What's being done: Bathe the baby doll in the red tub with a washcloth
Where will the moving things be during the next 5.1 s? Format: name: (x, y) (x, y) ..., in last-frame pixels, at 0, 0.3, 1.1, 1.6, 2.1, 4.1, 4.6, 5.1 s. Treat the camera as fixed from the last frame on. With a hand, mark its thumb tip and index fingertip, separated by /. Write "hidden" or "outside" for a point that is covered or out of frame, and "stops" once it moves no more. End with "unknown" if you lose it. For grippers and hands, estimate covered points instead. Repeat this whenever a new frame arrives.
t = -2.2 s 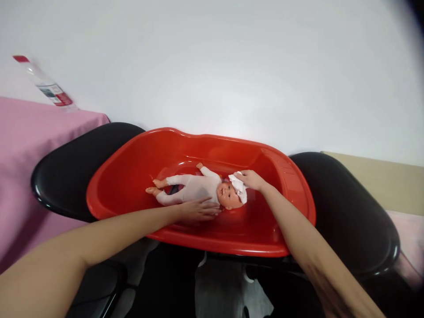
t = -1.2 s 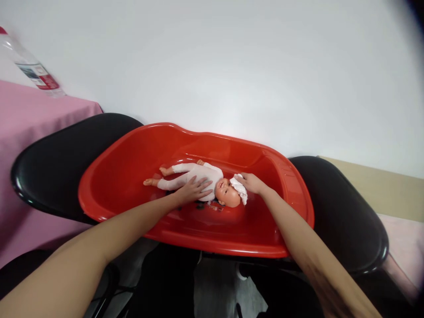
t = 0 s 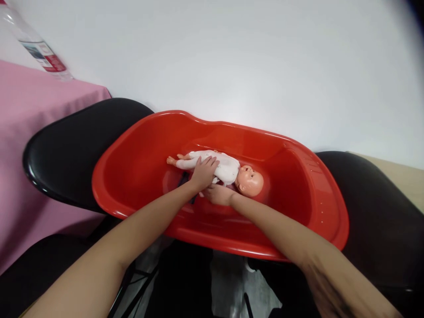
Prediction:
white washcloth: (224, 184) (219, 183) (226, 183) (231, 182) hidden (236, 200) (224, 207) (216, 197)

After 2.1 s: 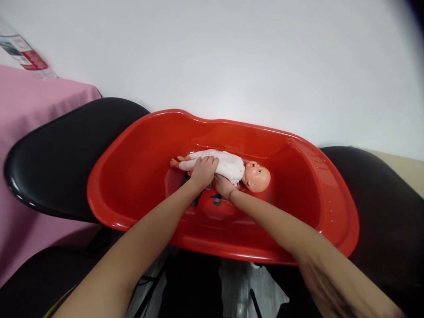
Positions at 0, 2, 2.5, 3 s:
white washcloth: hidden (241, 200) (228, 208) (221, 198)
right hand: (216, 181)/(205, 181) (245, 194)/(237, 189) (223, 201)/(218, 198) (225, 181)/(223, 185)

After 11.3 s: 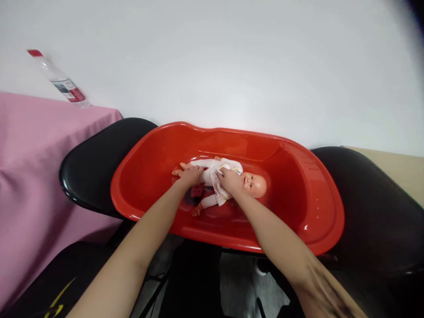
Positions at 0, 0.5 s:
left hand: (202, 178)/(203, 171) (194, 177)/(195, 176)
right hand: (217, 172)/(219, 175) (215, 184)/(214, 182)

